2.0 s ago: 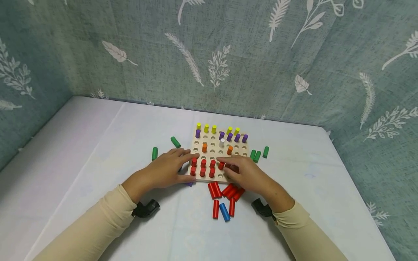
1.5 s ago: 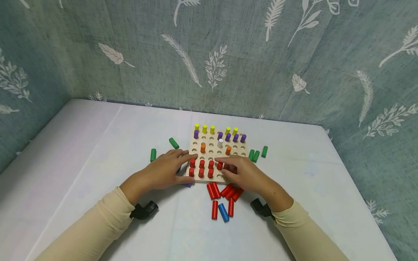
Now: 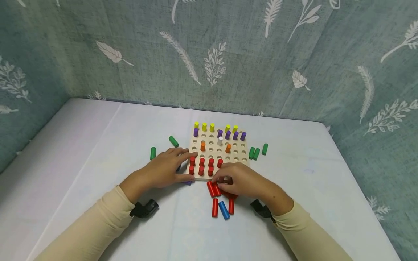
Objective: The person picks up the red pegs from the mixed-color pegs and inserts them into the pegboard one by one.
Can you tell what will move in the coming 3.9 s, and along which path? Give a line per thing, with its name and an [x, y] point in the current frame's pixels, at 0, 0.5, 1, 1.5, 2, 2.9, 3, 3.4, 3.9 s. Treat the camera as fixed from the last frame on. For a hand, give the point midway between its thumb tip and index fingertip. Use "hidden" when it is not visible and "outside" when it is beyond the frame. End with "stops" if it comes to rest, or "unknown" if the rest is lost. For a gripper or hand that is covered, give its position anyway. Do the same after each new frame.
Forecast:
red wooden peg: [216, 189] [216, 189] [211, 188] [210, 188] [211, 187] [216, 176] [217, 175] [219, 172] [221, 171]
right hand: [209, 185] [208, 187] [207, 187] [207, 187] [207, 187] [213, 179] [213, 178] [215, 174] [217, 173]

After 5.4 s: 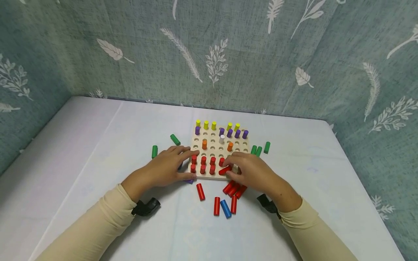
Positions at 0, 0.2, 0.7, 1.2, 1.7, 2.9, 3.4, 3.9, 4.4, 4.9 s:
right hand: [219, 171] [219, 170] [218, 171] [215, 171] [215, 170] [202, 186] [197, 191] [197, 194] [198, 192] [202, 194]

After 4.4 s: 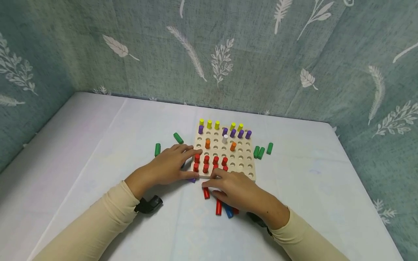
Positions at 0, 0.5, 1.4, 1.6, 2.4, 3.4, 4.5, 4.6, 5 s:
red wooden peg: [206, 193] [209, 195] [209, 191] [210, 189] [220, 173] [231, 162] [236, 161] stops
right hand: [201, 191] [204, 193] [206, 191] [207, 190] [216, 176] [226, 162] stops

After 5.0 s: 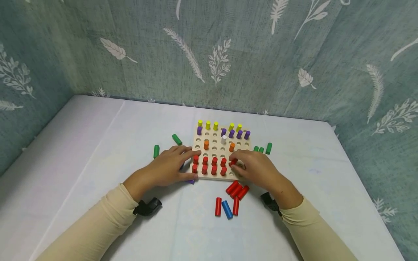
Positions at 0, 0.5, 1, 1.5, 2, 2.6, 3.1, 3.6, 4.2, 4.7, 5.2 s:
red wooden peg: [243, 193] [243, 193] [243, 193] [243, 193] [243, 193] [243, 192] [242, 191] [241, 192] [241, 190] [240, 183] [239, 176]
right hand: [225, 164] [230, 166] [233, 180] [237, 188] [237, 191] [237, 191] [237, 192] [237, 193] [236, 192] [235, 187] [234, 180]

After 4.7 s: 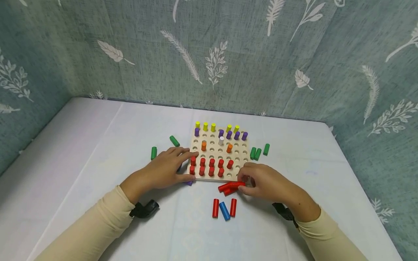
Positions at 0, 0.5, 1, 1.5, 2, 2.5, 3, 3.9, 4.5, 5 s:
red wooden peg: [237, 184] [236, 177] [236, 172] [235, 173] [234, 173] [233, 173] stops
right hand: [233, 188] [231, 181] [231, 176] [230, 176] [230, 175] [228, 174] [227, 174] [226, 176] [227, 189] [227, 202]

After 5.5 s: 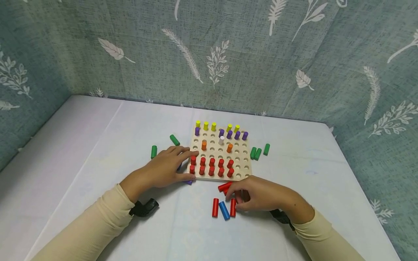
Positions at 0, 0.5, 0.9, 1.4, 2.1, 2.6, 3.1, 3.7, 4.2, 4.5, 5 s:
red wooden peg: [233, 208] [233, 208] [232, 207] [233, 203] [236, 180] [239, 167] stops
right hand: [226, 205] [227, 203] [229, 204] [231, 201] [235, 180] [237, 171] [238, 166] stops

